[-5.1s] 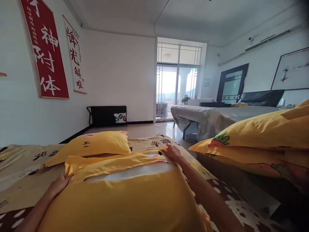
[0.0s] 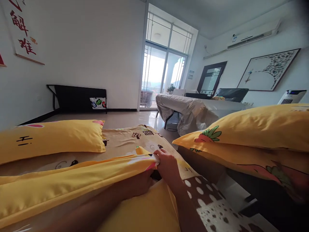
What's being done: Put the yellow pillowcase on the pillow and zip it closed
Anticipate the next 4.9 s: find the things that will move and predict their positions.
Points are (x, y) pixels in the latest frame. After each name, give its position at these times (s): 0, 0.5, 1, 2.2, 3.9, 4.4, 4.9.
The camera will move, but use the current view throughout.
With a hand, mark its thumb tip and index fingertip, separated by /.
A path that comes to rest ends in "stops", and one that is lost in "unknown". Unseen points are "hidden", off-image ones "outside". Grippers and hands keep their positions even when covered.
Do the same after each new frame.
right hand: (160, 162)/(153, 156) (151, 162)/(149, 153) (155, 159)/(151, 155) (152, 165)/(145, 154) (149, 162)/(146, 157) (154, 167)/(150, 154) (156, 164)/(156, 154)

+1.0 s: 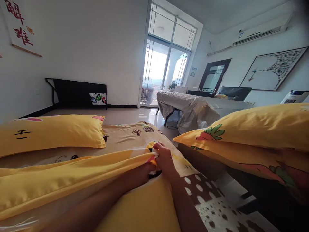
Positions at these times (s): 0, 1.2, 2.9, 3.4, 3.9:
right hand: (157, 155)/(152, 151) (153, 161)/(147, 150) (151, 159)/(147, 154) (156, 164)/(152, 151) (157, 161)/(158, 151)

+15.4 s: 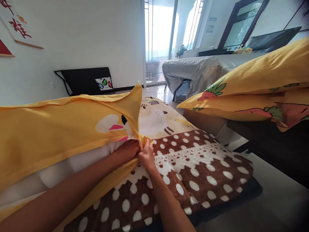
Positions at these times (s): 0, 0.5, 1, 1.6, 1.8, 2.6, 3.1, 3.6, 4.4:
left hand: (140, 151)/(141, 150) (139, 152)/(141, 151) (137, 148)/(139, 147) (136, 154)/(138, 152) (136, 157)/(138, 155) (137, 153)/(140, 149) (138, 150)/(142, 149) (139, 147)/(140, 146) (142, 148)/(146, 150)
right hand: (143, 152)/(144, 142) (146, 147)/(144, 145) (143, 145)/(141, 144) (141, 148)/(141, 147) (142, 143)/(141, 143) (140, 143)/(140, 141) (141, 141)/(140, 139) (141, 144)/(141, 144) (141, 151)/(141, 148)

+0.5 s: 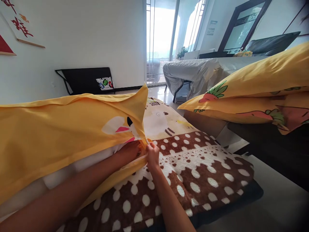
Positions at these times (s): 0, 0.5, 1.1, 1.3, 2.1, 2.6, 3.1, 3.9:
right hand: (147, 147)/(145, 146) (144, 146)/(143, 145) (142, 148)/(142, 147) (143, 144)/(142, 144) (141, 144)/(141, 142) (142, 142)/(142, 140) (142, 145)/(142, 145) (143, 151)/(143, 148)

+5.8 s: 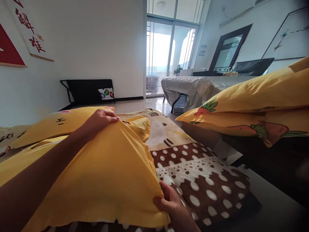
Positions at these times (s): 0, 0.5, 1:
white pillow in yellow zippered pillowcase: (92, 174) (89, 180) (88, 158)
left hand: (123, 122)/(118, 123) (124, 134)/(120, 135) (118, 111)/(115, 113)
right hand: (155, 202)/(148, 185) (143, 200)/(141, 191) (151, 148)/(151, 151)

